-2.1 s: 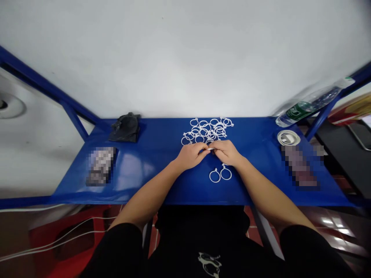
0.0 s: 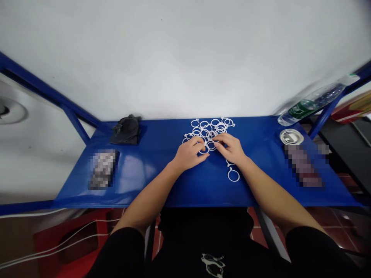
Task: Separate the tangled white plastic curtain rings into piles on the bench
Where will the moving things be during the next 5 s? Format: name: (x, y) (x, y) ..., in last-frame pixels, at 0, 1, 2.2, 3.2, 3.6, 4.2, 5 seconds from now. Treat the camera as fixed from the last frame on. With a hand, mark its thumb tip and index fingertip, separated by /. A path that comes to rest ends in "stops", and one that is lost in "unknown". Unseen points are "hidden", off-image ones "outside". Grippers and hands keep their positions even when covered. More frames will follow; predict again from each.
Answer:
white plastic curtain ring: (203, 149) (210, 152) (211, 146) hidden hidden hidden hidden
white plastic curtain ring: (230, 161) (230, 161) (230, 161) (209, 150) (210, 153) (208, 150) (208, 148)
left hand: (208, 153)/(203, 152) (208, 156)/(211, 155) (207, 151)/(207, 146) (205, 149)/(209, 148) (209, 153)/(211, 153) (202, 152)/(210, 151) (201, 149)/(208, 147)
right hand: (215, 143)/(212, 141) (214, 152)/(213, 153) (230, 153)/(224, 149) (212, 148)/(210, 147) (212, 149)/(209, 149) (212, 150)/(210, 150) (210, 151)/(210, 152)

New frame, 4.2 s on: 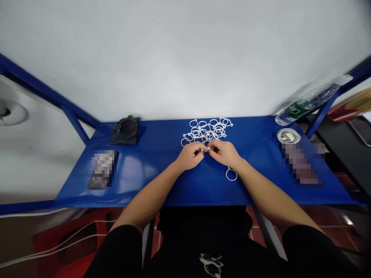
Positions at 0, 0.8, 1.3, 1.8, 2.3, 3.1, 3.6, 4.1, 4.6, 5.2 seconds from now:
white plastic curtain ring: (231, 175) (231, 175) (231, 175) (232, 175) (213, 155) (211, 152) (211, 155) stops
left hand: (200, 152)/(207, 151) (199, 149)/(206, 147) (200, 144)/(203, 138) (225, 191)/(232, 173) (212, 160)/(211, 158) (210, 155)/(211, 152) (211, 159)/(209, 156) stops
right hand: (209, 150)/(208, 150) (208, 151)/(207, 152) (218, 141)/(214, 130) (220, 136)/(218, 133) (215, 139)/(213, 138) (212, 148)/(212, 151) (212, 152)/(214, 155) stops

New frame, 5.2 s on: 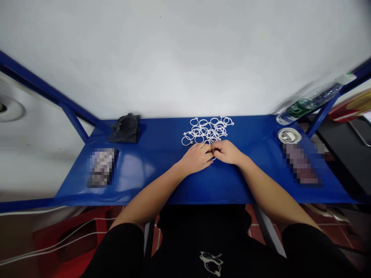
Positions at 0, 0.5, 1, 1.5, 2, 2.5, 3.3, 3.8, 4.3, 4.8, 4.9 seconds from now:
left hand: (212, 160)/(210, 156) (211, 157)/(211, 152) (206, 149)/(201, 131) (207, 150)/(196, 128) (207, 154)/(199, 129) (205, 148)/(198, 129) (205, 148)/(199, 129) (206, 142)/(204, 133) (207, 143)/(208, 142) stops
right hand: (215, 152)/(215, 155) (214, 149)/(208, 149) (221, 132)/(220, 125) (213, 136)/(216, 125) (213, 136)/(215, 124) (225, 126)/(226, 123) (232, 127)/(233, 130) (219, 135)/(220, 137) (210, 144)/(208, 142) stops

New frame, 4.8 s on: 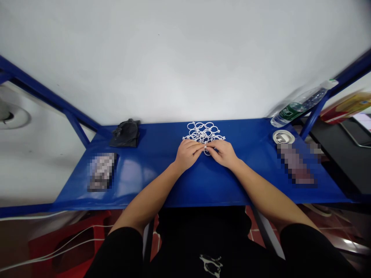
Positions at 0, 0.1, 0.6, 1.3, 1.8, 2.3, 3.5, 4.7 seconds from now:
white plastic curtain ring: (207, 148) (207, 148) (206, 148) (234, 135) stops
white plastic curtain ring: hidden hidden hidden hidden hidden (203, 145) (230, 134) (230, 133)
right hand: (207, 148)/(203, 147) (207, 148)/(203, 147) (206, 148)/(204, 148) (233, 132)/(230, 131) (224, 137)/(223, 138) (204, 146)/(203, 145) (227, 133)/(226, 131) (207, 145)/(205, 145)

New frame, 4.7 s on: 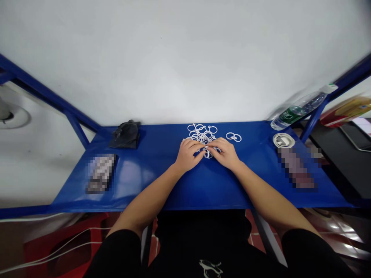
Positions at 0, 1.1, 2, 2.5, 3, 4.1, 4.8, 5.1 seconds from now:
pile of tangled white curtain rings: (202, 137) (202, 137) (202, 137) (201, 138) (197, 137) (192, 134) stops
white plastic curtain ring: (208, 151) (204, 151) (223, 140) (225, 138) stops
left hand: (205, 150)/(205, 148) (204, 149)/(205, 150) (207, 152)/(207, 149) (209, 161)/(211, 150) (208, 158)/(206, 152) (201, 147)/(202, 142) (203, 147)/(203, 147) (205, 149)/(205, 151)
right hand: (207, 148)/(205, 147) (207, 149)/(205, 151) (225, 138)/(225, 139) (216, 145)/(216, 143) (211, 145)/(212, 143) (210, 146)/(209, 147) (206, 151)/(203, 145) (207, 149)/(204, 151)

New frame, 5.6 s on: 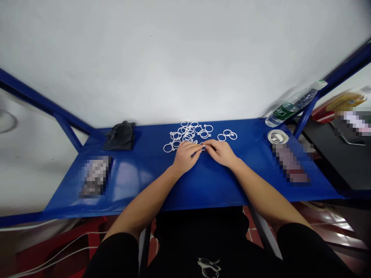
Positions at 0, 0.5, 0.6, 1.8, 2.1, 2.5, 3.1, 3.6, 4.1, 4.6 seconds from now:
white plastic curtain ring: (203, 147) (202, 146) (205, 145) (202, 148) (203, 150) (219, 142) hidden hidden (226, 139) hidden
white plastic curtain ring: hidden hidden hidden hidden hidden hidden hidden (204, 139) (202, 151) (210, 151)
left hand: (201, 149)/(204, 148) (200, 150)/(202, 147) (200, 151)/(202, 148) (201, 149)/(203, 151) (201, 149)/(202, 151) (199, 149)/(200, 146) (200, 151)/(201, 147) (196, 145)/(198, 137) (200, 149)/(203, 148) (207, 158)/(210, 155)
right hand: (206, 146)/(201, 145) (210, 150)/(204, 147) (208, 151)/(204, 150) (203, 151)/(203, 150) (203, 150)/(204, 152) (217, 140)/(219, 140) (219, 139)/(215, 134) (207, 145)/(204, 144) (202, 151)/(200, 150) (209, 142)/(207, 138)

